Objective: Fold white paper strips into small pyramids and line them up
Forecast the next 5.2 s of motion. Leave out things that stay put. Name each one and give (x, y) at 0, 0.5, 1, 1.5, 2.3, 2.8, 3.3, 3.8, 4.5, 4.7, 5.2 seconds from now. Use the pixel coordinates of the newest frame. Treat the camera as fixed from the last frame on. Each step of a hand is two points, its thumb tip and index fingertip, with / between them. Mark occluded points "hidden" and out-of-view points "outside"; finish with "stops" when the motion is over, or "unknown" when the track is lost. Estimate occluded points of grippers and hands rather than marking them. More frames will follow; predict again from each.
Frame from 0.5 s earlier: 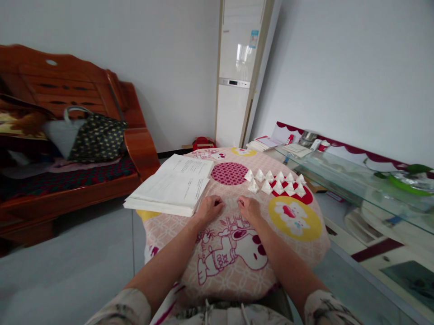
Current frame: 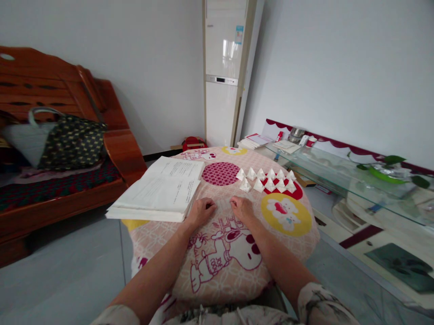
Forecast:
left hand: (214, 206)/(213, 211) (213, 207)/(213, 211) (214, 208)/(213, 212) (214, 208)/(214, 212) (213, 206)/(214, 209) (195, 193)/(190, 186) (193, 194)/(188, 189) (194, 190)/(187, 185) (187, 189)/(187, 191) (185, 190)/(187, 191) (191, 197)/(184, 186)

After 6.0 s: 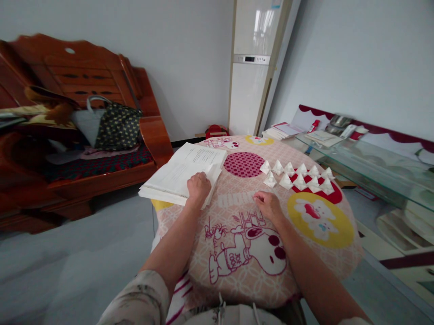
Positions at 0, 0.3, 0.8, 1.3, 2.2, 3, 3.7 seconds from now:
white paper strip: (213, 175) (236, 178) (241, 189) (251, 187) (245, 188) (250, 199) (247, 199)
left hand: (203, 179)/(204, 179) (231, 187)/(233, 190) (232, 200)/(238, 197) (233, 185)/(229, 189) (232, 182)/(230, 183) (239, 203)/(228, 206) (232, 198)/(230, 205)
right hand: (256, 199)/(254, 202) (260, 197)/(257, 191) (260, 198)/(256, 198) (270, 188)/(270, 186) (264, 192)/(264, 187) (263, 203)/(264, 206) (259, 199)/(266, 208)

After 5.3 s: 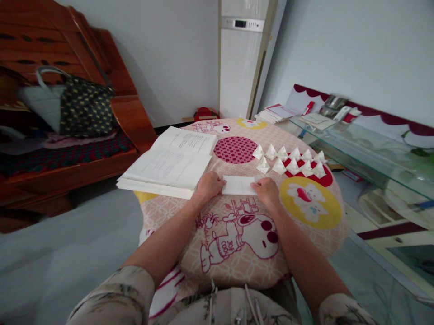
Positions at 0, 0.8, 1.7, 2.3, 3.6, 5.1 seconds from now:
left hand: (224, 181)/(221, 186) (227, 183)/(233, 187) (237, 196)/(243, 189) (241, 205)/(243, 189) (239, 205)/(243, 198) (230, 193)/(232, 194)
right hand: (253, 184)/(256, 188) (253, 184)/(256, 189) (253, 183)/(256, 188) (248, 191)/(245, 192) (252, 192)/(244, 192) (244, 196)/(242, 193)

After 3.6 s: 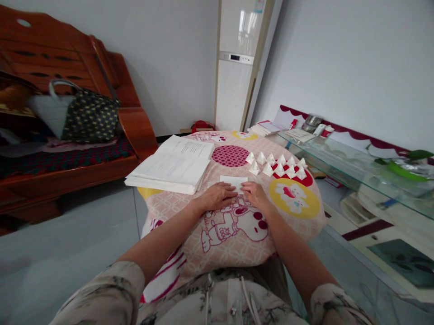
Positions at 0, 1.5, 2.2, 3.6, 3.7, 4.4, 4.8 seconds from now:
left hand: (234, 201)/(238, 196) (226, 191)/(228, 193) (232, 200)/(235, 198) (224, 183)/(223, 178) stops
right hand: (245, 191)/(238, 191) (238, 195)/(236, 192) (240, 193)/(237, 197) (239, 187)/(238, 181) (239, 187)/(238, 180) (240, 186)/(238, 181) (240, 186)/(236, 184)

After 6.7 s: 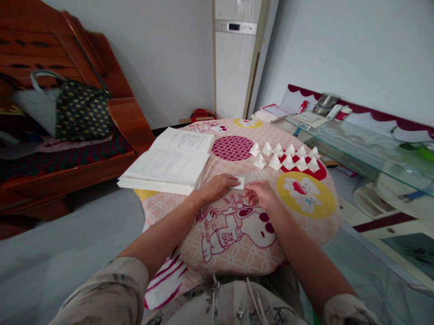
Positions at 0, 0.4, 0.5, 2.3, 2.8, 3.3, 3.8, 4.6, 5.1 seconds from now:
white paper strip: (237, 182) (237, 183) (237, 183) (235, 182) (234, 181) (236, 178) (236, 186) (236, 191) (235, 192)
left hand: (230, 185)/(242, 185) (230, 187)/(241, 186) (231, 188)/(241, 187) (233, 194)/(236, 193) (228, 179)/(226, 169) unknown
right hand: (245, 187)/(245, 189) (244, 190)/(242, 191) (243, 190)/(242, 191) (247, 193)/(243, 194) (248, 193)/(242, 194) (246, 177)/(244, 177) (240, 184)/(245, 191) (244, 179)/(246, 188) (244, 180)/(245, 187)

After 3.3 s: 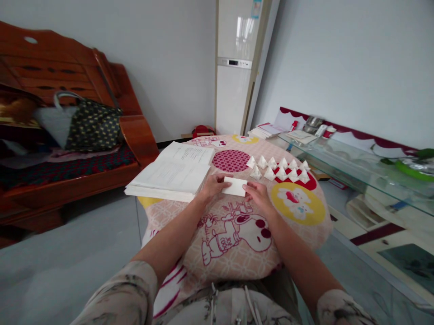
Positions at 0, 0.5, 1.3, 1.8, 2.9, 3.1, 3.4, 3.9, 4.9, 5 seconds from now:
white paper strip: (235, 187) (234, 194) (234, 199) stops
right hand: (243, 186)/(241, 186) (238, 192)/(242, 199) (241, 188)/(244, 196) (241, 188)/(243, 195) (239, 191)/(243, 198) (239, 192)/(240, 197) (239, 192)/(240, 197) (242, 192)/(242, 195) stops

